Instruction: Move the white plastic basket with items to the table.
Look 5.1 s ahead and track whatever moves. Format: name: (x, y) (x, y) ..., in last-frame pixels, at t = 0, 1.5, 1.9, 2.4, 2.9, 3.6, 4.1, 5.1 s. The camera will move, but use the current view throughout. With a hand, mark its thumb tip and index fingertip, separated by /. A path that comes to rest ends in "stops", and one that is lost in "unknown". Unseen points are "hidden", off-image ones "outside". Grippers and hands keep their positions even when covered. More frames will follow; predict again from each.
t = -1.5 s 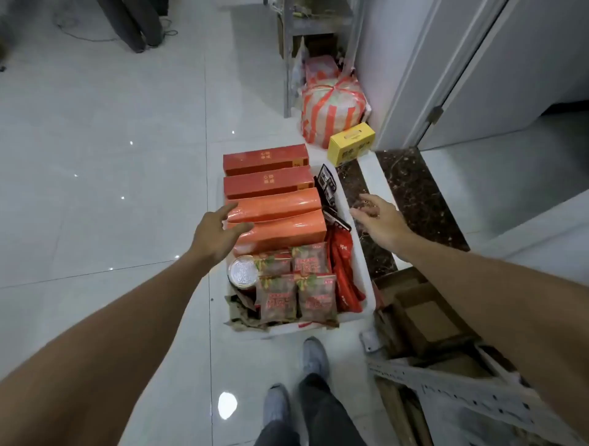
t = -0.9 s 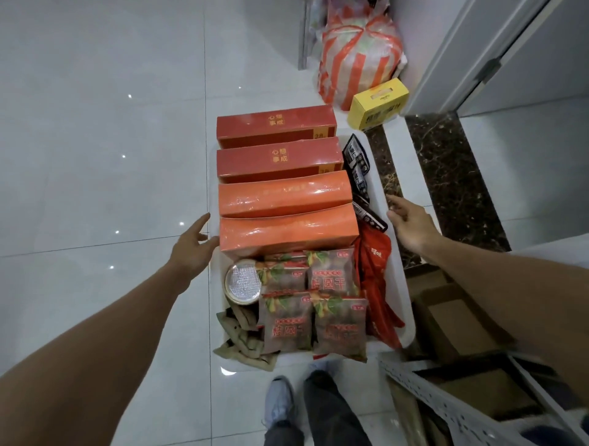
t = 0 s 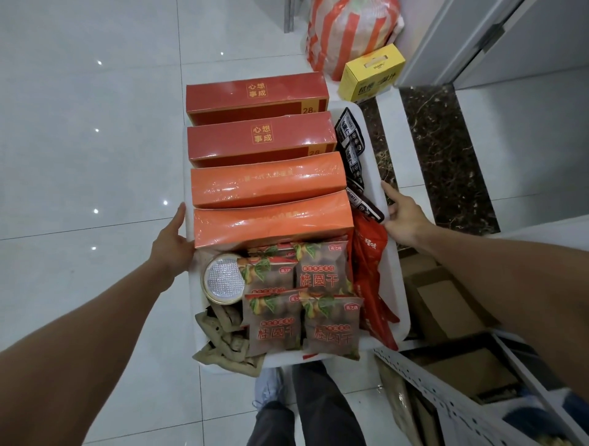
white plastic basket with snacks: (290, 235) outside hidden hidden hidden hidden hidden hidden

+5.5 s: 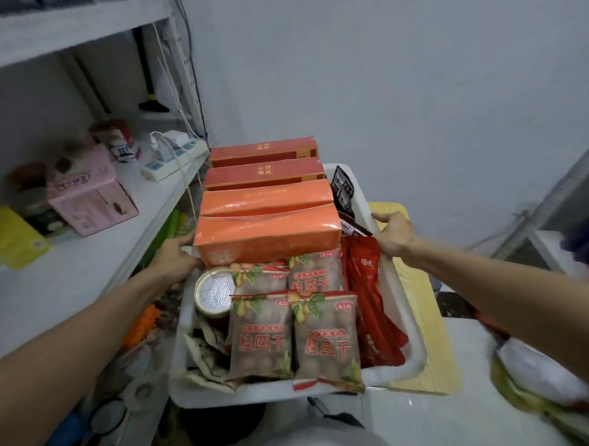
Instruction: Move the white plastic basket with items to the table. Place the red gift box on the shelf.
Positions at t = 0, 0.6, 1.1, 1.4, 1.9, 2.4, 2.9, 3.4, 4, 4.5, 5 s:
white plastic basket with snacks: (293, 280) (308, 254) (308, 257) (308, 262) (307, 238) stops
red gift box with gold lettering: (264, 152) (294, 153) (298, 162) (297, 163) (295, 157) (295, 157) (298, 160) (299, 168) (295, 137) (282, 91) (237, 62)
red gift box with gold lettering: (265, 173) (293, 173) (295, 180) (296, 182) (294, 174) stops
orange cashew gift box: (267, 198) (293, 193) (295, 199) (295, 201) (294, 191) stops
left hand: (209, 258)/(207, 237) (236, 241)/(239, 218) (240, 244)/(240, 222) (244, 243)/(242, 222) (251, 184)/(241, 174) (283, 163)/(275, 144) (290, 160)/(284, 146) (289, 171)/(286, 155) (280, 119)/(278, 101) (257, 49)/(255, 25) (174, 43)/outside
right hand: (355, 238)/(372, 214) (365, 229)/(382, 211) (361, 236)/(381, 219) (376, 240)/(381, 223) (329, 185)/(336, 163) (306, 165)/(316, 139) (323, 160)/(324, 146) (320, 173)/(318, 159) (323, 134)/(342, 89) (313, 81)/(332, 33) (285, 29)/outside

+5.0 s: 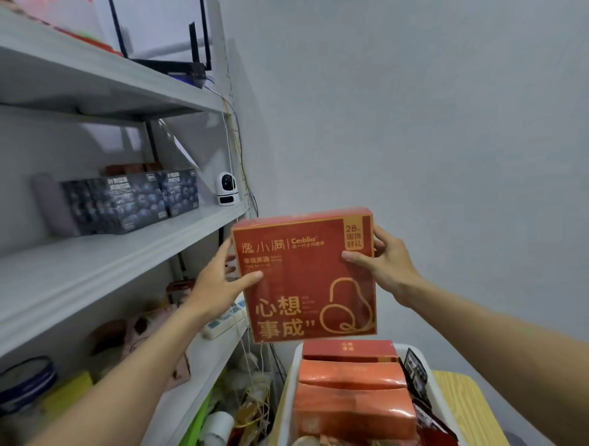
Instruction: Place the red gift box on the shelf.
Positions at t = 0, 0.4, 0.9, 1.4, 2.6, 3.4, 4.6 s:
red gift box with gold lettering: (307, 278) (246, 284) (59, 304) outside outside outside outside
left hand: (265, 270)/(241, 230) (190, 281)/(150, 219) outside unknown
right hand: (344, 256)/(349, 226) (291, 242)/(306, 214) (142, 215)/(158, 183) outside outside outside outside

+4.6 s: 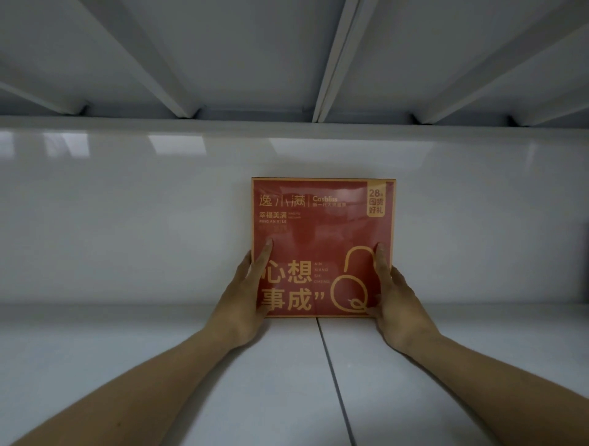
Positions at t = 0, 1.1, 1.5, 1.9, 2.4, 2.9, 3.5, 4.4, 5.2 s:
left hand: (272, 300)/(267, 239) (327, 384)/(320, 296) unknown
right hand: (369, 303)/(381, 241) (392, 373)/(415, 325) unknown

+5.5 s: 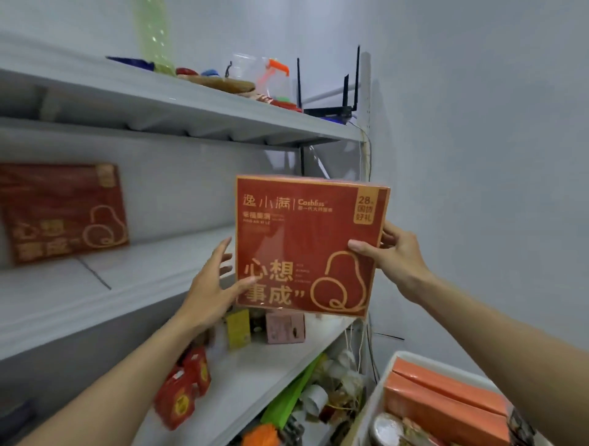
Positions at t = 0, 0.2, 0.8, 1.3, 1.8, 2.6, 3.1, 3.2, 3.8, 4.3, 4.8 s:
red gift box with gold lettering: (309, 246) (206, 228) outside outside outside outside outside outside outside outside outside
left hand: (259, 274)/(231, 232) (150, 267)/(131, 222) outside outside outside outside outside outside outside outside outside
right hand: (351, 243)/(356, 224) (257, 219)/(268, 195) outside outside outside outside outside outside outside outside outside

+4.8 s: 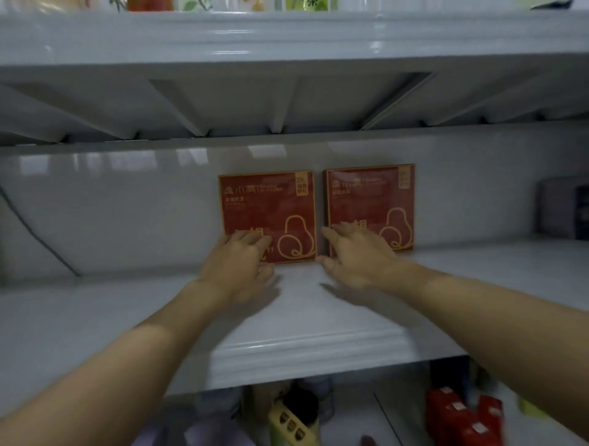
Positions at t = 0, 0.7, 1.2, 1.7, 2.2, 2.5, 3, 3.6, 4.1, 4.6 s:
left hand: (274, 262)/(270, 234) (519, 353)/(477, 298) unknown
right hand: (318, 253)/(324, 230) outside unknown

